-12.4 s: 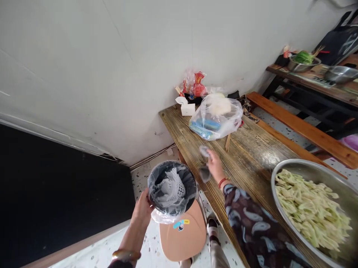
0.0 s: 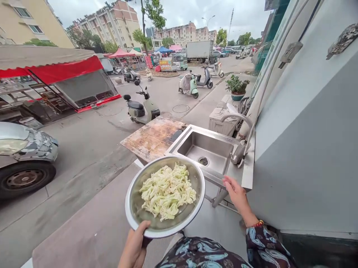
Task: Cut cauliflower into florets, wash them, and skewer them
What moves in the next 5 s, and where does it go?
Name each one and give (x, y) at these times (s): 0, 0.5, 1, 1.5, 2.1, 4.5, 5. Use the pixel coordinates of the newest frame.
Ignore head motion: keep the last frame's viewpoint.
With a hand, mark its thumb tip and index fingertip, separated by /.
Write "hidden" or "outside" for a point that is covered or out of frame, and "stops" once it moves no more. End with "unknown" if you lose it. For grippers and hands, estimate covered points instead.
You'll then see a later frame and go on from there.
large steel bowl: (165, 195) (189, 147) (199, 145) (202, 148) stops
pile of cauliflower florets: (167, 191) (186, 138) (198, 135) (202, 137) (199, 137) (202, 141) (202, 142)
metal faucet lever: (233, 158) (233, 151) (236, 150) stops
left hand: (152, 222)/(149, 216) (175, 154)/(174, 152) (186, 148)/(185, 147) (189, 148)/(189, 147) (186, 141)/(185, 142) (203, 136)/(204, 140) (206, 136)/(205, 138)
right hand: (226, 182)/(224, 177) (228, 149)/(232, 145) (222, 143)/(223, 143) (220, 144)/(219, 147) (211, 128)/(210, 129) (207, 140)/(208, 143) (209, 138)/(208, 140)

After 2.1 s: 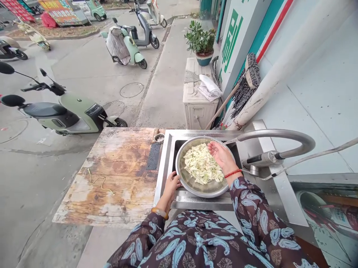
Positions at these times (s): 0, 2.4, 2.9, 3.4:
left hand: (181, 175)/(178, 172) (203, 154)/(203, 155) (203, 149)/(200, 148) (205, 149)/(204, 146)
right hand: (214, 143)/(212, 144) (210, 157)/(209, 155) (209, 151)/(206, 152) (211, 150)/(209, 151)

